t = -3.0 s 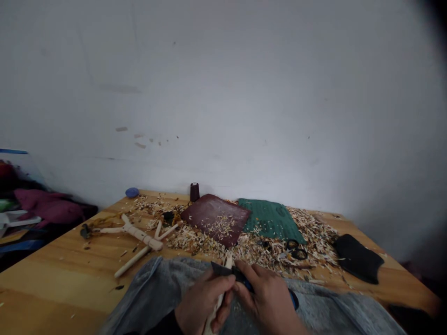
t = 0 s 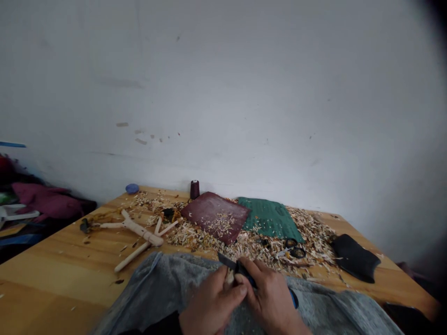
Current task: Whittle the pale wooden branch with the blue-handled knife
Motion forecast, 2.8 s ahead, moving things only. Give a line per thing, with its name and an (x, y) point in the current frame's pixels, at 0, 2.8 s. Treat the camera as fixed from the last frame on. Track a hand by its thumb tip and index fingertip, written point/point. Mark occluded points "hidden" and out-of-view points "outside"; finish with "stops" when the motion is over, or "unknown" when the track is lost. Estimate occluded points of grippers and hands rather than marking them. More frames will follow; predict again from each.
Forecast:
left hand: (247, 284)/(237, 290) (237, 278)/(229, 299)

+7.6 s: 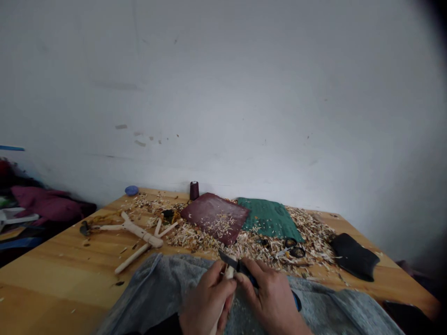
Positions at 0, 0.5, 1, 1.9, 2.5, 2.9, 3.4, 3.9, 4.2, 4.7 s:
pale wooden branch: (221, 304) (214, 298) (216, 300) stops
left hand: (236, 276)/(234, 282) (229, 280)/(226, 279) (236, 276)/(230, 281) (237, 272)/(227, 285) (238, 274)/(230, 289) (238, 271)/(227, 286) (235, 275)/(229, 286) (236, 273)/(231, 288) (236, 268)/(227, 292) (237, 269)/(230, 285)
right hand: (241, 273)/(239, 262) (236, 281)/(235, 271) (237, 283)/(234, 270) (237, 281)/(237, 266) (236, 283)/(235, 270) (237, 282)/(237, 268) (238, 281)/(237, 265) (237, 284)/(235, 272) (237, 281)/(238, 266) (239, 279)/(239, 264)

